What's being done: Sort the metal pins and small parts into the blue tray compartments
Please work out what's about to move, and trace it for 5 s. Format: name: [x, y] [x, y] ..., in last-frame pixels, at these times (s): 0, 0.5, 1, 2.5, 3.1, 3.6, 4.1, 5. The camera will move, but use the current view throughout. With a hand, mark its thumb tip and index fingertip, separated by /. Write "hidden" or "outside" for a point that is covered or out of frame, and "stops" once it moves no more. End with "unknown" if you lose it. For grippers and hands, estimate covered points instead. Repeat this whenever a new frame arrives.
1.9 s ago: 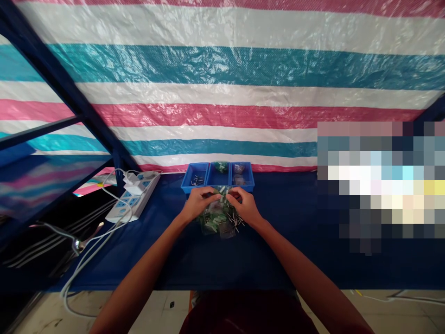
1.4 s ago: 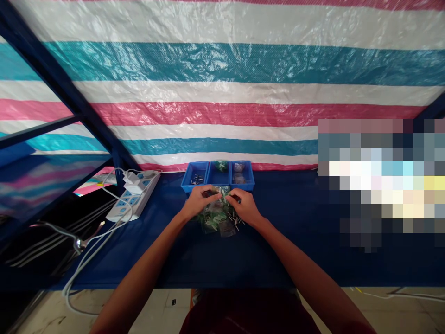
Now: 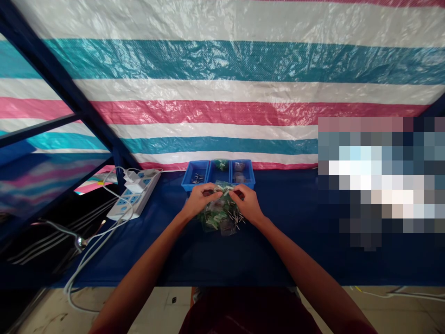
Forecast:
small clear bag of green parts: [225, 190] [223, 190] [225, 193] [224, 195] [224, 187] [214, 176] [221, 178] [221, 178]
left hand: [223, 193]/[220, 194] [223, 193]/[216, 196] [221, 190]/[221, 186] [223, 193]/[219, 197] [222, 192]/[219, 192] [211, 178]/[210, 175] [219, 189]/[219, 188] [223, 200]/[223, 200]
right hand: [230, 191]/[232, 197] [228, 193]/[230, 198] [229, 192]/[232, 198] [226, 197]/[228, 200] [234, 187]/[232, 188] [237, 186]/[232, 187] [237, 189]/[232, 189] [228, 204]/[230, 205]

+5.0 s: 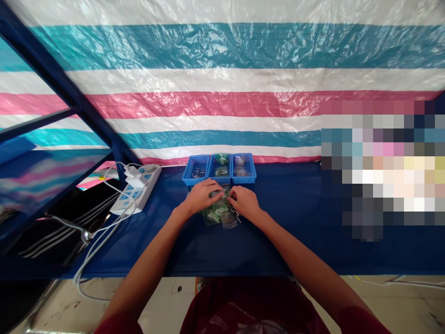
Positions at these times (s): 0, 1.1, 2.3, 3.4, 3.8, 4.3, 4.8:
left hand: [223, 194]/[224, 194] [221, 187]/[222, 187] stops
right hand: [229, 198]/[231, 199] [233, 182]/[233, 182] [233, 182]/[233, 182] [232, 183]/[233, 186] [233, 182]/[235, 187] [231, 183]/[232, 185] [230, 185]/[231, 187]

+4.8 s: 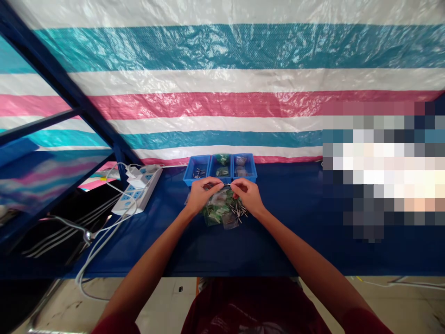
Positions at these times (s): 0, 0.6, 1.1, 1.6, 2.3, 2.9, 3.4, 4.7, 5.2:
thin metal pin: [227, 185] [226, 186] [224, 185] [226, 187] [227, 188] [224, 184] [224, 183] [190, 174] hidden
left hand: [224, 185]/[221, 185] [223, 185]/[221, 185] [222, 185]/[223, 185] [222, 183]/[224, 177] [224, 185]/[225, 179] [216, 178]/[210, 193] [217, 179]/[218, 181] [189, 171]/[190, 175] [213, 177]/[214, 173]
right hand: [231, 185]/[232, 187] [231, 184]/[232, 188] [238, 180]/[235, 185] [231, 185]/[230, 186] [229, 189]/[229, 191] [234, 183]/[234, 186] [234, 183]/[234, 186] [235, 182]/[230, 183] [222, 202]/[222, 188]

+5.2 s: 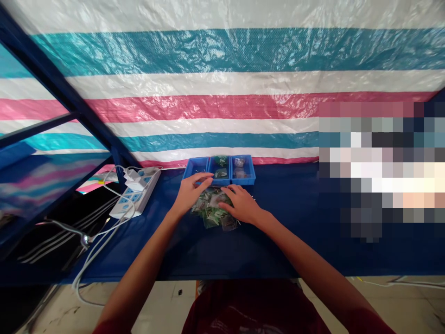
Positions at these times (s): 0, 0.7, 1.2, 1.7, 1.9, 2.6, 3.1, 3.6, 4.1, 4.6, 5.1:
small clear plastic bag: hidden hidden hidden hidden [219, 195] [224, 181] [227, 183] [223, 182] [226, 186] stops
left hand: [211, 178]/[213, 174] [216, 224]/[216, 193] [218, 214]/[217, 189] [217, 204]/[216, 187] [209, 181]/[211, 177] [221, 180]/[221, 179] [227, 183]/[225, 184] [222, 179]/[223, 175] [221, 183]/[226, 183] [225, 189]/[224, 190] [225, 185]/[224, 185]
right hand: [220, 203]/[221, 189] [222, 217]/[220, 191] [222, 208]/[219, 188] [224, 206]/[223, 199] [221, 199]/[224, 199] [227, 179]/[227, 183] [230, 179]/[230, 180] [231, 183]/[223, 182] [232, 184]/[230, 186] stops

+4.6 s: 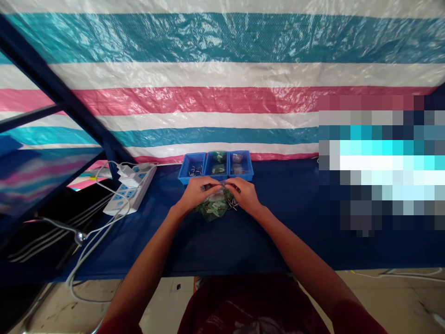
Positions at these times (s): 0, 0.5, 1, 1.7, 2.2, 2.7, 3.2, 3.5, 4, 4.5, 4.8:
small clear plastic bag: [222, 187] [223, 185] [223, 186] [223, 185] [240, 170] stops
left hand: [222, 186]/[221, 187] [222, 183]/[221, 182] [222, 186]/[220, 185] [219, 180]/[219, 177] [214, 176]/[216, 176] [218, 181]/[220, 181] [218, 181]/[220, 181] [219, 181]/[221, 182] [220, 180]/[221, 181] [225, 189]/[224, 189] [226, 189]/[225, 190]
right hand: [227, 185]/[223, 184] [227, 183]/[226, 186] [226, 186]/[226, 190] [230, 180]/[231, 184] [240, 176]/[238, 174] [233, 191]/[237, 194] [233, 190]/[235, 195] [234, 184]/[235, 190] [233, 175]/[234, 181] stops

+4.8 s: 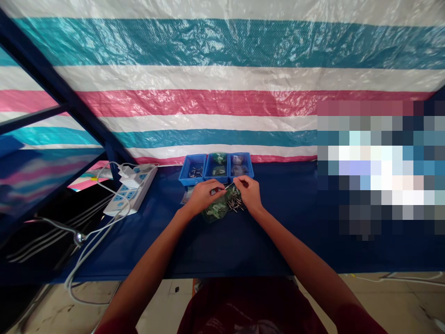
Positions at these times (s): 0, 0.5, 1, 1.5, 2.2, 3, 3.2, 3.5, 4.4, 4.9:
left hand: [226, 191]/[225, 191] [223, 185]/[222, 188] [220, 183]/[220, 184] [221, 184]/[220, 184] [220, 183]/[219, 185] [215, 178]/[210, 193] [215, 178]/[211, 190] [214, 177]/[208, 195] [221, 183]/[219, 183] [214, 180]/[207, 182]

